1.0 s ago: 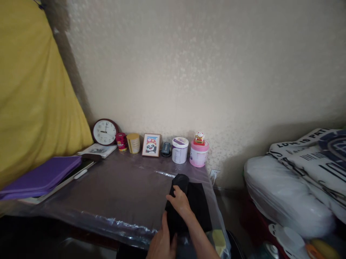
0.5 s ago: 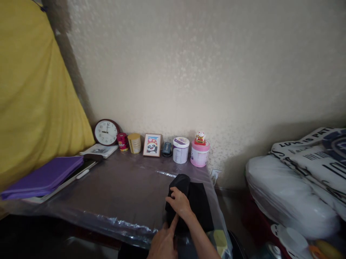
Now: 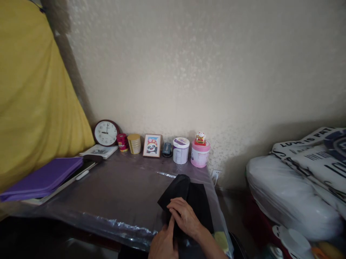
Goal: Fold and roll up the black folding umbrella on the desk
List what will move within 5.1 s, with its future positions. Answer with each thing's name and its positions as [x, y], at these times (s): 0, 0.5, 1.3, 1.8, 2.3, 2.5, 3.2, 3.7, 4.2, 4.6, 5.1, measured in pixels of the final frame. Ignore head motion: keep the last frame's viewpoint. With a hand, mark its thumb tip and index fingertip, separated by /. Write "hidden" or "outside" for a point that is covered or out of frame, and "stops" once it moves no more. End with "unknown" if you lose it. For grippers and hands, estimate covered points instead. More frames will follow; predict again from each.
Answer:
left hand: [173, 241]/[173, 213] [174, 240]/[170, 209] [174, 236]/[169, 210] [174, 237]/[170, 210] [174, 237]/[170, 210] [174, 239]/[170, 211] [173, 235]/[171, 209] [171, 236]/[171, 212] [172, 235]/[168, 211] [172, 235]/[168, 211] [173, 232]/[167, 210]
right hand: [172, 209]/[167, 208] [178, 180]/[175, 180] [211, 200]/[210, 198] [204, 203]/[205, 201] [188, 187]/[186, 183] [178, 186]/[179, 180] [172, 188]/[175, 183] [169, 205]/[164, 205] [175, 187]/[171, 187] [178, 184]/[176, 180] [205, 190]/[202, 192]

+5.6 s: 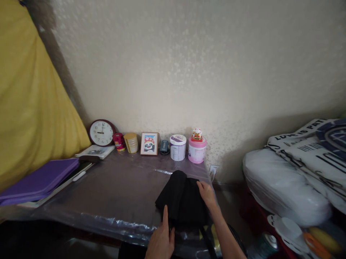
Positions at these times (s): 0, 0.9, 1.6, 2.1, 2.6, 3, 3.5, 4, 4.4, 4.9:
right hand: [198, 182]/[196, 187] [195, 183]/[196, 192] [175, 174]/[174, 178] [169, 179]/[169, 176] [167, 196]/[162, 196] [173, 177]/[170, 176] [168, 188]/[165, 189] [170, 187]/[167, 186] [161, 196]/[160, 200] [183, 172]/[179, 171]

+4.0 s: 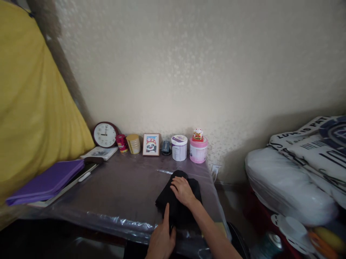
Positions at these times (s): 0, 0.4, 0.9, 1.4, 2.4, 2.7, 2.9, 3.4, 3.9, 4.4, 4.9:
right hand: [172, 186]/[169, 186] [164, 195]/[163, 200] [185, 172]/[181, 171] [183, 170]/[180, 170] [186, 193]/[183, 192] [202, 184]/[202, 181] [203, 188]/[200, 189] [197, 185]/[195, 190] [192, 180]/[191, 181] [180, 173]/[178, 174] [171, 177]/[174, 176]

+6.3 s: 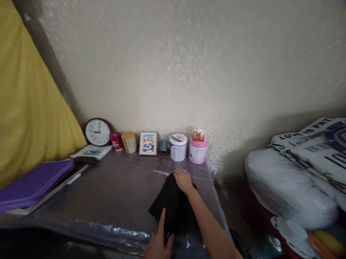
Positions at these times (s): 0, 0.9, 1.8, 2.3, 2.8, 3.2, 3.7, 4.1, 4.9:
right hand: [175, 174]/[173, 172] [199, 194]/[198, 192] [202, 202]/[198, 202] [197, 189]/[195, 191] [193, 184]/[191, 186] [182, 176]/[180, 177] [171, 181]/[173, 179] [170, 182]/[172, 182] [169, 200]/[165, 195]

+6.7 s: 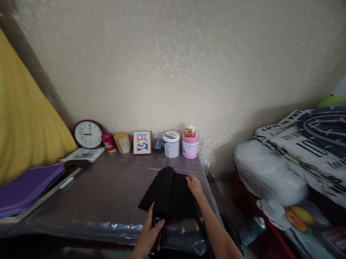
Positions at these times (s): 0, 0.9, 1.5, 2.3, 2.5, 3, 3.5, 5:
left hand: [164, 216]/[153, 203] [164, 216]/[153, 203] [166, 219]/[155, 201] [164, 223]/[154, 206] [165, 222]/[152, 202] [164, 223]/[158, 204] [164, 222]/[156, 203] [159, 213]/[151, 202]
right hand: [188, 178]/[187, 178] [185, 178]/[186, 184] [178, 171]/[178, 177] [164, 177]/[165, 175] [163, 180]/[163, 175] [164, 204]/[157, 202] [173, 170]/[171, 168] [185, 177]/[184, 182]

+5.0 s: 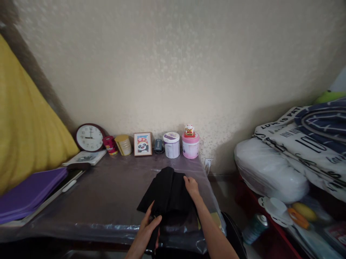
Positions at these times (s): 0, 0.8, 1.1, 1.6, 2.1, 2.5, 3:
left hand: [161, 213]/[153, 203] [162, 214]/[152, 203] [162, 214]/[152, 202] [165, 215]/[154, 202] [167, 219]/[157, 202] stops
right hand: [186, 177]/[185, 182] [181, 202]/[178, 201] [189, 184]/[188, 186] [185, 180]/[184, 184] [170, 172]/[170, 175] [163, 176]/[165, 177] [160, 180]/[164, 179]

